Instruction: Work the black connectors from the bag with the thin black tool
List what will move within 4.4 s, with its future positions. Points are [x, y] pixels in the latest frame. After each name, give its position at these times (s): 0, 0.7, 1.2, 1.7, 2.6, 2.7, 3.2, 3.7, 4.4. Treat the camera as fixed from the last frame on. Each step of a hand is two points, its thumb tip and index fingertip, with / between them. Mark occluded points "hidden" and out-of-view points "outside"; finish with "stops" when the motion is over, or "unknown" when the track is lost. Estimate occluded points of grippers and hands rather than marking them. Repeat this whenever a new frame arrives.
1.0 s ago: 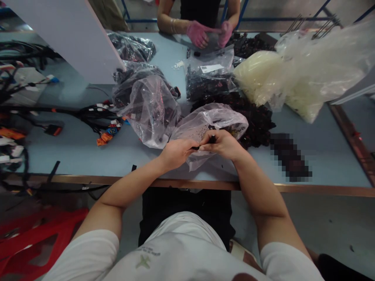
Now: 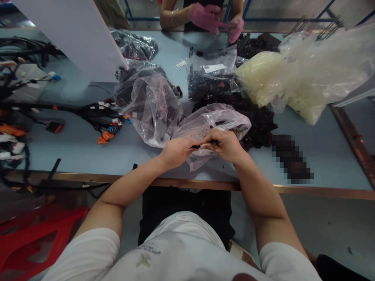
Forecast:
thin black tool: [212, 142] [213, 142] [213, 143] [213, 143] [219, 133] [220, 132] [208, 139] [218, 134] [212, 137]
black connector: [196, 146] [197, 147] [198, 147] [197, 147] [192, 141] [192, 140] [191, 139] [192, 140] [193, 145]
left hand: [196, 148]/[200, 146] [196, 149]/[201, 148] [197, 149]/[202, 150] [197, 149]/[200, 147] [199, 147]/[196, 138] [198, 145]/[197, 137] [197, 144]/[194, 135] [197, 145]/[195, 133] [198, 147]/[198, 141]
right hand: [197, 147]/[202, 147] [198, 147]/[205, 147] [199, 147]/[205, 148] [199, 147]/[205, 148] [204, 136]/[207, 139] [206, 133]/[208, 138] [206, 140]/[202, 139] [204, 134]/[203, 135] [199, 145]/[202, 142]

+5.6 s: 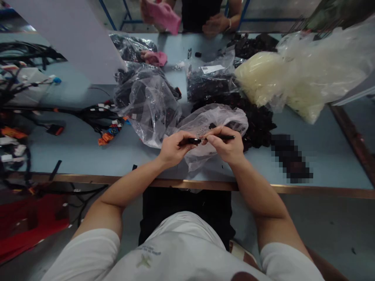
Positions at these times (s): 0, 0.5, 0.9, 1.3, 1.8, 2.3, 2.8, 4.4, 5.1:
thin black tool: [221, 138] [219, 138] [219, 142] [221, 142] [220, 141] [218, 143] [223, 140] [207, 140] [206, 140]
left hand: [197, 145]/[194, 139] [197, 146]/[195, 140] [198, 147]/[196, 141] [197, 146]/[196, 141] [198, 146]/[196, 141] [198, 146]/[196, 141] [198, 146]/[197, 141] [166, 129]/[169, 119] [166, 125]/[161, 101]
right hand: [205, 135]/[206, 138] [204, 137]/[204, 140] [203, 141]/[203, 145] [205, 140]/[204, 142] [204, 140]/[202, 142] [202, 141]/[202, 145] [211, 135]/[208, 143] [207, 140]/[203, 139] [206, 139]/[203, 131]

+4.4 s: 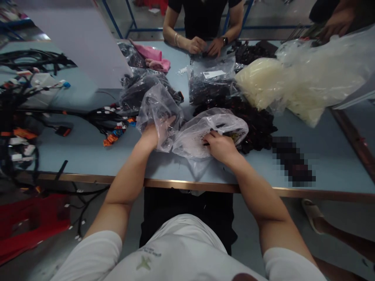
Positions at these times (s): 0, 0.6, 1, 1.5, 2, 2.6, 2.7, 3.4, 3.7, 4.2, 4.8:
thin black tool: [209, 142] [208, 142] [210, 141] [209, 142] [209, 139] [211, 142] [212, 142] [218, 142] [214, 148] [213, 147] [213, 142]
black connector: hidden hidden hidden hidden [152, 106] [195, 136] [194, 139] [195, 139] [194, 143] stops
clear plastic bag with white label: [159, 117] [156, 118] [155, 117] [153, 114] [148, 114] stops
left hand: [168, 131]/[172, 122] [169, 127]/[165, 104] unknown
right hand: [209, 142]/[204, 141] [207, 141]/[205, 134] [208, 139]/[205, 132] [209, 142]/[203, 134] [210, 140]/[203, 135] [208, 141]/[200, 137] [207, 140]/[200, 137] [209, 139]/[205, 138] [207, 143]/[199, 141] [205, 145]/[201, 147] [209, 139]/[205, 137]

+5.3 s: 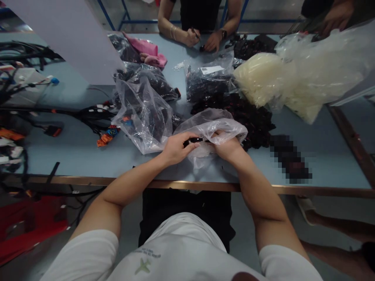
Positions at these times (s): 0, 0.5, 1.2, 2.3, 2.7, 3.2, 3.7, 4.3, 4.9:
thin black tool: [210, 142] [210, 140] [215, 141] [212, 140] [210, 141] [226, 132] [224, 137] [221, 139] [219, 140]
right hand: [207, 139]/[202, 136] [207, 139]/[203, 136] [211, 137]/[203, 135] [198, 142]/[200, 141] [198, 143]/[201, 140] [224, 121]/[214, 133] [208, 136]/[208, 140] [204, 138]/[207, 142] [201, 140]/[206, 146]

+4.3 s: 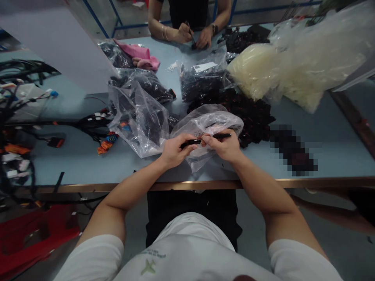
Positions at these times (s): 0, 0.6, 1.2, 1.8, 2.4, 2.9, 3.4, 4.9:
thin black tool: [218, 137] [217, 138] [217, 139] [215, 139] [212, 141] [248, 130] hidden [211, 139]
black connector: [191, 142] [191, 143] [191, 143] [191, 144] [193, 142] [248, 84] hidden hidden
left hand: [198, 147]/[196, 141] [198, 147]/[196, 143] [198, 146]/[196, 142] [198, 147]/[197, 143] [198, 147]/[194, 138] [190, 144]/[195, 136] [195, 143]/[191, 133] [198, 145]/[195, 142]
right hand: [200, 137]/[204, 141] [198, 139]/[204, 145] [199, 140]/[206, 145] [198, 141]/[204, 146] [199, 146]/[201, 145] [255, 111]/[238, 123] unknown

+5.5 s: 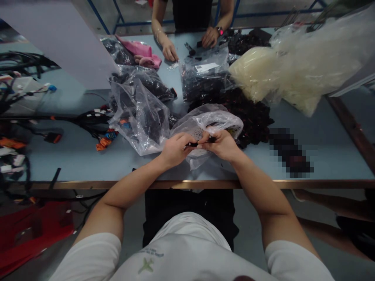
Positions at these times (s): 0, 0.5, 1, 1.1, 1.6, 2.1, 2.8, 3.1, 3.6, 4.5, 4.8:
thin black tool: [211, 140] [216, 136] [205, 140] [205, 141] [210, 139] [216, 138] [208, 140] [219, 133] [225, 136] [222, 138] [221, 140]
black connector: [192, 144] [193, 142] [190, 137] [190, 137] [190, 137] [192, 140] stops
left hand: [196, 145]/[195, 144] [196, 143]/[193, 141] [194, 140]/[193, 134] [194, 140]/[193, 134] [194, 140]/[193, 134] [193, 144]/[193, 139] [194, 144]/[195, 143] [195, 142]/[193, 136] [198, 145]/[195, 136] [199, 145]/[197, 141] [199, 144]/[197, 141]
right hand: [195, 147]/[201, 145] [200, 139]/[201, 135] [203, 140]/[199, 136] [203, 140]/[199, 137] [205, 137]/[200, 135] [197, 134]/[199, 136] [196, 140]/[197, 136] [208, 128]/[201, 133] [212, 129]/[207, 137] [203, 134]/[206, 142] [202, 136]/[208, 142]

